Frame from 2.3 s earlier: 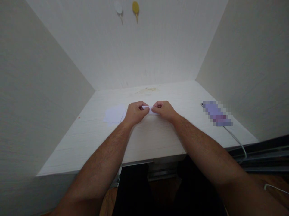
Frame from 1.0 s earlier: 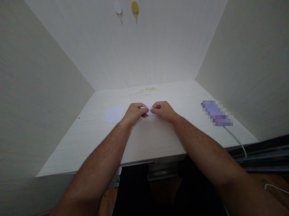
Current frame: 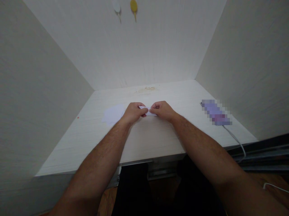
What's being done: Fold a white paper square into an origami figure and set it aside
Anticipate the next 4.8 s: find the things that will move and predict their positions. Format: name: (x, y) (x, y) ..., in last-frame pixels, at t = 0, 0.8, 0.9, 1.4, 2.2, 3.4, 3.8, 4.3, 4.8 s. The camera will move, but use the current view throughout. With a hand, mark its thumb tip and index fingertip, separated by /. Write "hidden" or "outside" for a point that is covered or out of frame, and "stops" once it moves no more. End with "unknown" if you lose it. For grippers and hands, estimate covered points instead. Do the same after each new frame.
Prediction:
left hand: (148, 110)/(147, 111) (148, 110)/(147, 111) (149, 111)/(147, 111) (150, 111)/(148, 111) (148, 106)/(147, 107) (149, 106)/(148, 107) (152, 113)/(149, 113) (150, 111)/(149, 107) (150, 110)/(149, 105)
right hand: (150, 111)/(152, 112) (150, 111)/(152, 112) (150, 111)/(153, 112) (150, 110)/(153, 112) (150, 108)/(152, 110) (150, 109)/(152, 110) (150, 108)/(152, 107) (152, 107)/(154, 105) (151, 107)/(151, 105)

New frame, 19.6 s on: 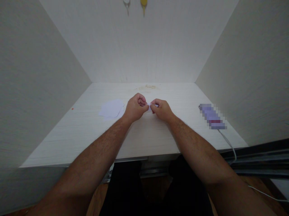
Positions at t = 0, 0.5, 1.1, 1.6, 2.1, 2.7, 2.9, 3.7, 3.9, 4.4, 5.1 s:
folded white origami paper: (150, 107) (150, 108) (150, 106) (151, 106) (151, 108) (151, 107) (151, 110) (150, 105) (151, 105) (150, 100) (152, 100)
left hand: (149, 107)/(145, 102) (148, 107)/(144, 102) (147, 105)/(144, 100) (151, 106)/(148, 104) (149, 105)/(149, 106) (149, 105)/(149, 106) (151, 106)/(149, 108) (150, 107)/(149, 104) (149, 107)/(148, 103) (146, 102)/(144, 101) (151, 106)/(153, 102)
right hand: (151, 106)/(151, 108) (153, 105)/(150, 106) (152, 104)/(153, 106) (153, 103)/(153, 106) (152, 105)/(154, 107) (153, 105)/(154, 107) (151, 106)/(153, 108) (151, 107)/(152, 107) (151, 108)/(153, 110) (155, 101)/(157, 103) (152, 101)/(154, 102)

